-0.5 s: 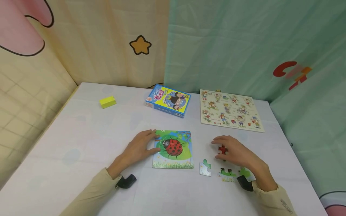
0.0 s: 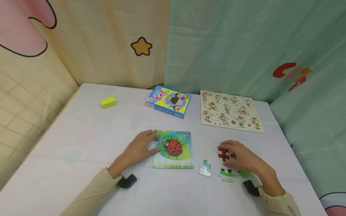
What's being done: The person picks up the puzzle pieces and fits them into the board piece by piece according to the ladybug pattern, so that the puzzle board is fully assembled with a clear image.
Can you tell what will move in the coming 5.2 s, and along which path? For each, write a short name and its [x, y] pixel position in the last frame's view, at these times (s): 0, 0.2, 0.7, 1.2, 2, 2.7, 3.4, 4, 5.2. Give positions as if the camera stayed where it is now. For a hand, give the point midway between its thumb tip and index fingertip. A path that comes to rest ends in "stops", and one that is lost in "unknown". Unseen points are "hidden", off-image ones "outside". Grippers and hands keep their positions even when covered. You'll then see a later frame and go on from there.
red spotted puzzle piece: [223, 154] [224, 154] [224, 154] [221, 151] [197, 146] [177, 148] [174, 148] stops
right hand: [220, 156] [220, 156] [221, 155] [218, 153] [193, 148] [176, 151] [170, 153] stops

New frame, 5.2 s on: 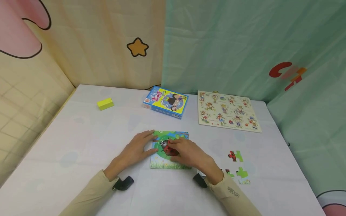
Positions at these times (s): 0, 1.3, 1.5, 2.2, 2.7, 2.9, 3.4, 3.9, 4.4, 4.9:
red and green puzzle piece: [236, 156] [236, 156] [236, 156] [235, 155] [235, 156] [235, 154] [223, 151] [210, 147] [196, 147] [185, 147]
right hand: [168, 152] [212, 151] [223, 153] [229, 157] [230, 158] [229, 157] [218, 153] [205, 151] [192, 151] [180, 152]

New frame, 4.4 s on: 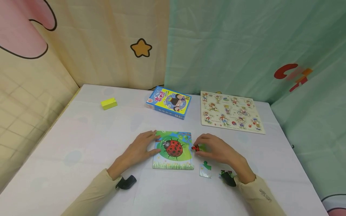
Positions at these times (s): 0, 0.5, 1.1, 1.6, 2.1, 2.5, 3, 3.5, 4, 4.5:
red and green puzzle piece: [199, 148] [188, 148] [183, 148] [182, 148] [182, 147] stops
right hand: [194, 152] [183, 152] [178, 153] [178, 155] [178, 152] [182, 152] [194, 163] [203, 173] stops

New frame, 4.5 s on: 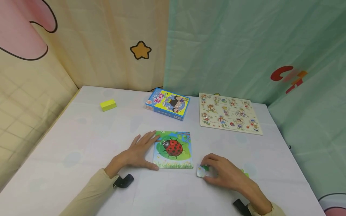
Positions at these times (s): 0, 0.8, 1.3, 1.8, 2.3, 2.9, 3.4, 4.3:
pale green corner puzzle piece: [203, 171] [185, 161] [168, 160] [162, 158] [161, 157] stops
right hand: [202, 174] [184, 165] [169, 164] [163, 160] [161, 161] [161, 158] [163, 157] [170, 157]

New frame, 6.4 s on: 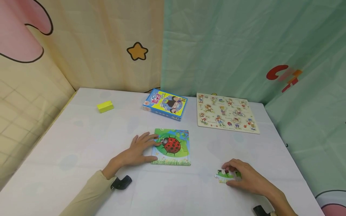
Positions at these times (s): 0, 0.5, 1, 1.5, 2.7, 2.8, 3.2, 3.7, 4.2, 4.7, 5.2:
puzzle piece with ladybug legs and grass: [225, 176] [221, 173] [209, 165] [192, 157] [172, 156] stops
right hand: [223, 178] [221, 176] [208, 169] [192, 160] [171, 160] [171, 160] [170, 160] [170, 161] [171, 160] [174, 162] [179, 163]

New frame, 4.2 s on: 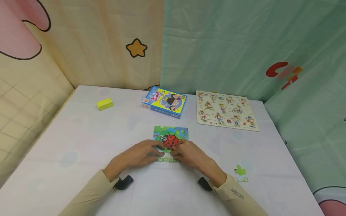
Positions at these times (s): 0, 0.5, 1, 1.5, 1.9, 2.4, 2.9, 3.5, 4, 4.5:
bright green corner puzzle piece: [241, 173] [241, 173] [241, 173] [241, 173] [241, 173] [241, 173] [242, 173] [241, 173] [233, 169] [205, 158]
right hand: [171, 158] [173, 160] [179, 160] [215, 168] [232, 174] [239, 175] [239, 174] [240, 175] [231, 171] [204, 160]

